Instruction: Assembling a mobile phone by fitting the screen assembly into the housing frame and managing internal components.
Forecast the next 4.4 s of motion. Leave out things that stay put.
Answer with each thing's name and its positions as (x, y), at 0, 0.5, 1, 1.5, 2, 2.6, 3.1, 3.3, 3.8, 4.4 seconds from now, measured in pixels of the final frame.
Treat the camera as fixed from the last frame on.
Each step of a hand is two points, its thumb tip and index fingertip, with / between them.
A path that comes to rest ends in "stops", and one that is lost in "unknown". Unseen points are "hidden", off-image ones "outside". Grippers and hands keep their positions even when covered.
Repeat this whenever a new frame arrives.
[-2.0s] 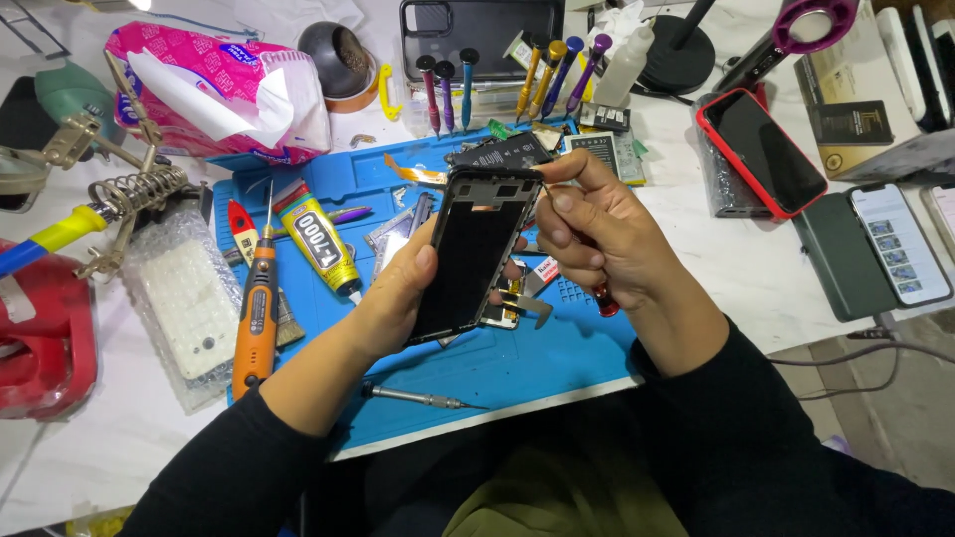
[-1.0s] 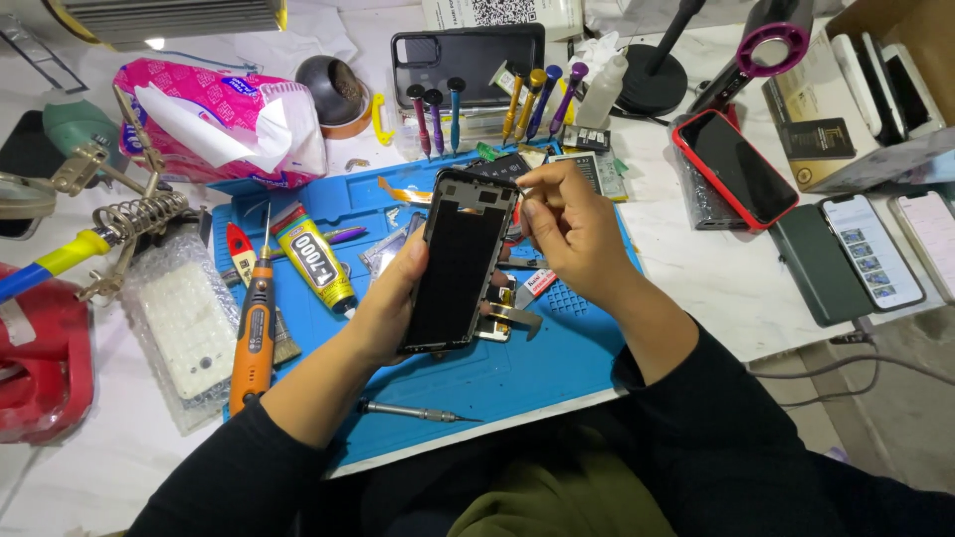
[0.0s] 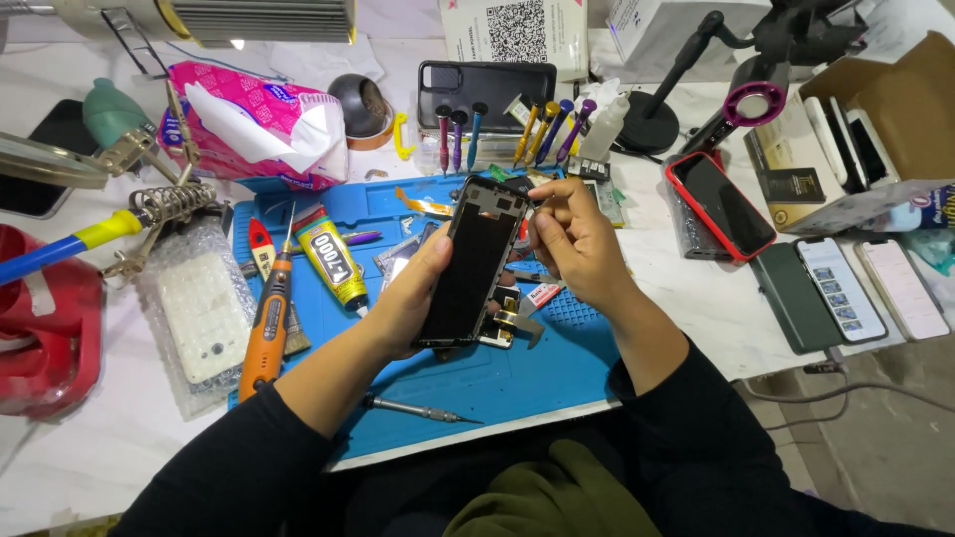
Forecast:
red precision screwdriver: (539, 216) (537, 218) (547, 221) (562, 319) hidden hidden hidden hidden hidden hidden
left hand: (451, 243)/(495, 215) (455, 244)/(499, 219) (455, 240)/(494, 215) (453, 241)/(492, 216) (469, 259)/(503, 239) (465, 259)/(499, 234) stops
right hand: (545, 214)/(531, 198) (542, 215)/(529, 207) (554, 215)/(542, 202) (542, 304)/(551, 362) (538, 290)/(524, 292) (540, 307)/(539, 301) (528, 310)/(516, 300) (530, 305)/(503, 294) (520, 308)/(504, 301) (530, 301)/(552, 271)

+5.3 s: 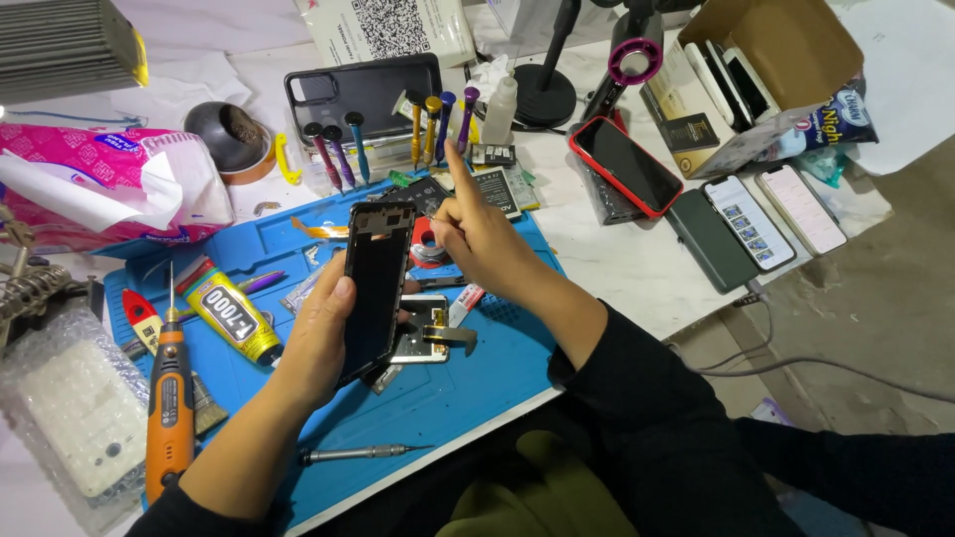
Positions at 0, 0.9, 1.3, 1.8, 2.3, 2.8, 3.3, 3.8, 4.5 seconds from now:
black phone housing frame: (375, 291) (371, 291) (371, 290) (369, 285) (365, 285) (375, 283) (376, 288) (402, 274) (408, 282)
red precision screwdriver: hidden hidden hidden hidden hidden (436, 217) (432, 225) (452, 231) (457, 239)
left hand: (347, 279)/(388, 243) (342, 286)/(385, 247) (340, 295)/(386, 256) (336, 279)/(381, 242) (335, 279)/(376, 235) (351, 278)/(389, 239) (359, 279)/(392, 243) (394, 308)/(412, 263) (412, 319)/(413, 261)
right hand: (438, 223)/(450, 145) (446, 229)/(441, 149) (446, 217)/(444, 145) (445, 217)/(441, 153) (437, 218)/(427, 161) (439, 220)/(415, 196) (435, 221)/(418, 201) (440, 231)/(426, 216) (441, 231)/(424, 218)

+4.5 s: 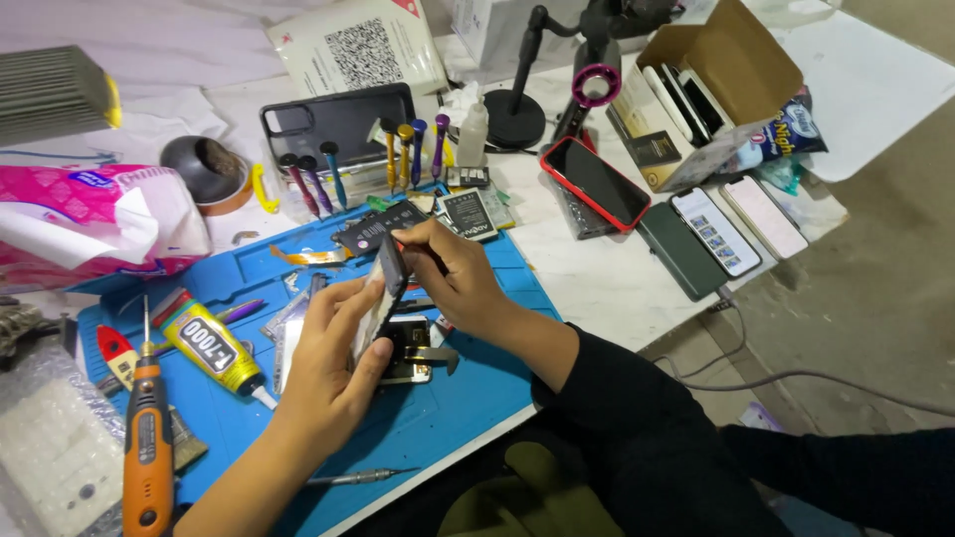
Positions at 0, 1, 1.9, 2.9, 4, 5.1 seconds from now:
black phone housing frame: (378, 303) (354, 316) (361, 318) (376, 305) (380, 302) (359, 319)
red precision screwdriver: (427, 258) (413, 255) (407, 248) hidden hidden hidden
left hand: (382, 340)/(383, 282) (329, 308)/(372, 267) (346, 320)/(372, 272) (390, 338)/(382, 274) (401, 343)/(385, 274) (338, 315)/(369, 274)
right hand: (410, 251)/(393, 240) (411, 252)/(398, 239) (407, 244)/(391, 234) (409, 247)/(392, 238) (408, 246)/(400, 237) (427, 278)/(466, 269)

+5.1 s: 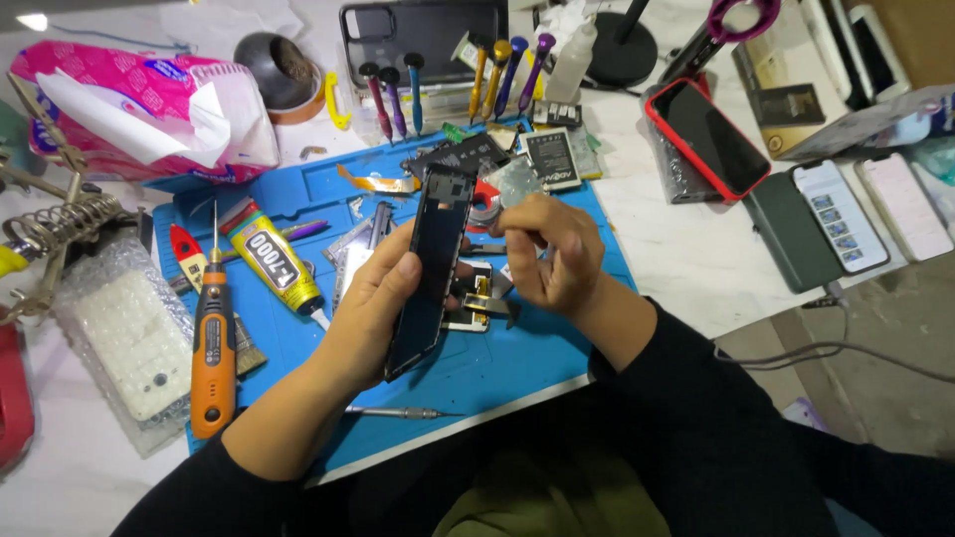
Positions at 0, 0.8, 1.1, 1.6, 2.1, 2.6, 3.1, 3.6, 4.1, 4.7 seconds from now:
black phone housing frame: (433, 265) (425, 264) (441, 252) (460, 247) (461, 250) (436, 257) (416, 249) (410, 253) (345, 218) (305, 213)
red precision screwdriver: hidden (495, 193) (499, 194) (511, 189) (524, 184) (515, 179) (490, 223) (491, 209) (453, 258) (475, 302)
left hand: (413, 259)/(447, 216) (402, 257)/(440, 219) (433, 271)/(450, 219) (475, 300)/(465, 222) (476, 304)/(468, 222) (442, 281)/(448, 214) (408, 261)/(427, 214) (381, 248)/(426, 206) (282, 206)/(370, 171) (243, 233)/(345, 167)
right hand: (511, 231)/(574, 233) (489, 187)/(467, 168) (483, 190)/(465, 173) (492, 191)/(481, 179) (534, 178)/(567, 109) (504, 191)/(544, 117) (473, 224)/(472, 219) (475, 207)/(470, 168) (441, 252)/(418, 234) (443, 274)/(413, 264)

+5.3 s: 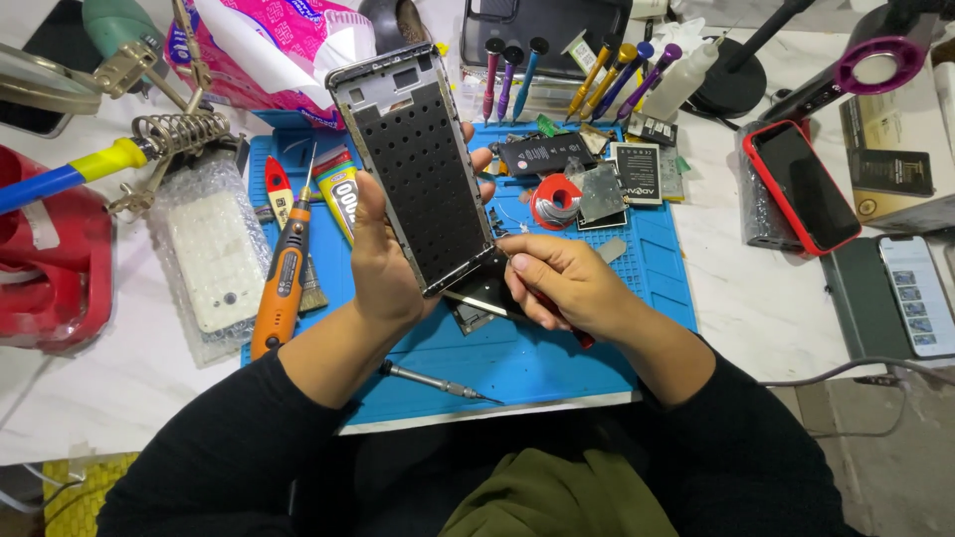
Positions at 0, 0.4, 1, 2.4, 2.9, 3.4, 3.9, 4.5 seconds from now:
black phone housing frame: (416, 172) (417, 170) (422, 171) (436, 189) (414, 173) (417, 176) (412, 190) (395, 179)
red precision screwdriver: (543, 298) (542, 297) (542, 298) (523, 245) (522, 256) (534, 291) (524, 289) (510, 246)
left hand: (360, 179)/(456, 132) (359, 181)/(461, 132) (363, 182)/(454, 124) (395, 200)/(455, 147) (362, 179)/(449, 133) (366, 186)/(444, 132) (382, 236)/(408, 142) (352, 204)/(414, 132)
right hand: (516, 262)/(489, 249) (510, 266)/(483, 250) (513, 259)/(487, 251) (523, 251)/(511, 238) (510, 256)/(491, 240) (502, 259)/(490, 248) (498, 252)/(486, 242) (510, 250)/(488, 226)

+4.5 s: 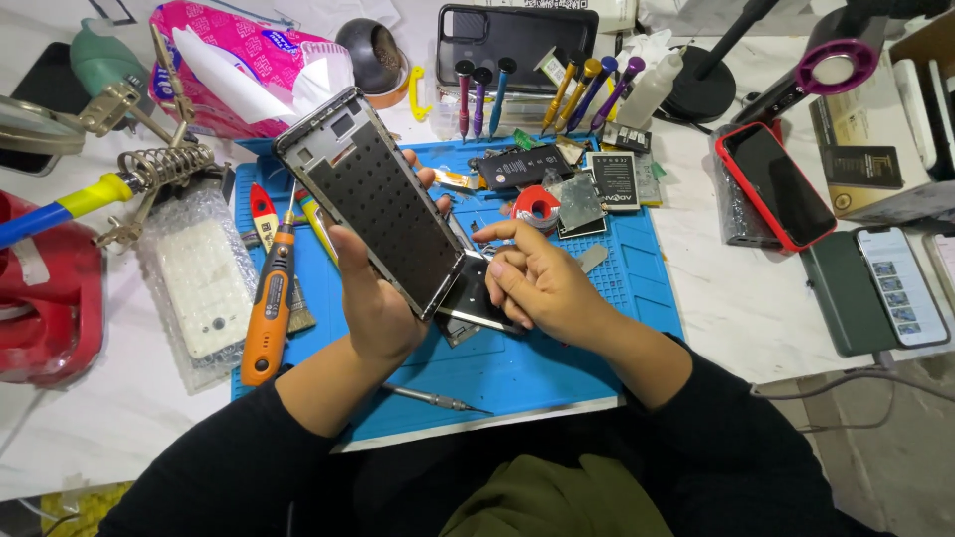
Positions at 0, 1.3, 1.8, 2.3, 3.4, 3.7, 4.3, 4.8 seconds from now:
black phone housing frame: (375, 204) (406, 219) (391, 204) stops
red precision screwdriver: (494, 261) (496, 260) (491, 264) (502, 260) (556, 296) (547, 301) (565, 211) (586, 299)
left hand: (333, 231)/(392, 158) (383, 278)/(381, 183) (360, 238)/(383, 160) (352, 220)/(395, 150) (349, 217)/(420, 159) (354, 215)/(425, 158) (351, 215)/(405, 159) (350, 216)/(412, 160)
right hand: (493, 265)/(472, 243) (486, 270)/(469, 257) (487, 268)/(475, 262) (512, 258)/(501, 224) (555, 328)/(576, 291) (552, 300)/(576, 251) (567, 215)/(616, 140) (543, 268)/(577, 212)

